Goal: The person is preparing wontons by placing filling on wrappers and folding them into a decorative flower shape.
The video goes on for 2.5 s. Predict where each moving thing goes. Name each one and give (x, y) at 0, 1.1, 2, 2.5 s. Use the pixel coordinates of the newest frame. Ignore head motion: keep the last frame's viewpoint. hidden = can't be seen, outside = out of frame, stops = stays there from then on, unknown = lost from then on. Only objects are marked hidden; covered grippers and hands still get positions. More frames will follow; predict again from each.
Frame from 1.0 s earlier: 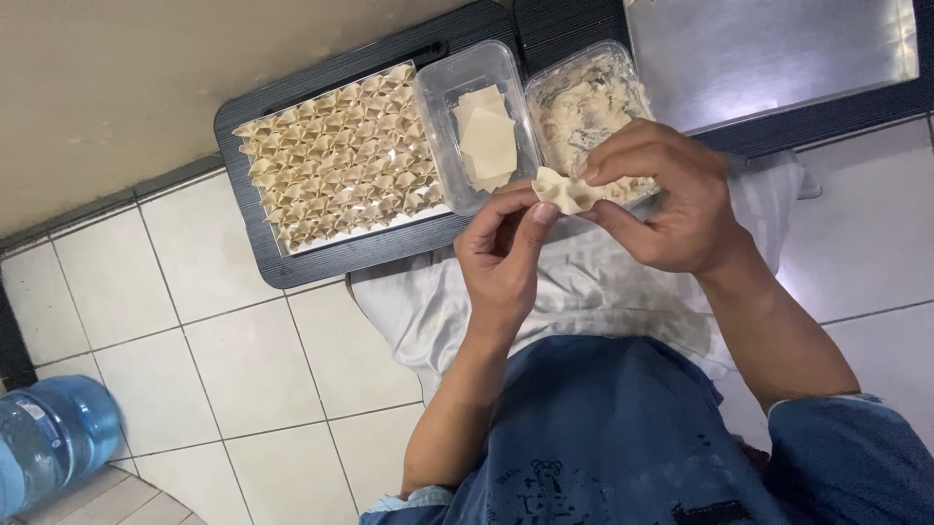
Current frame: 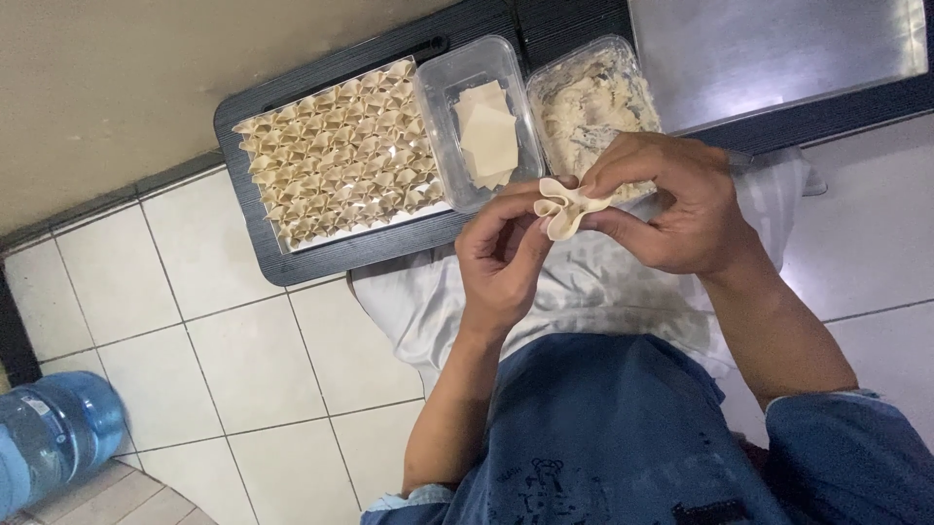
pale dough wonton: (566, 207) (561, 218) stops

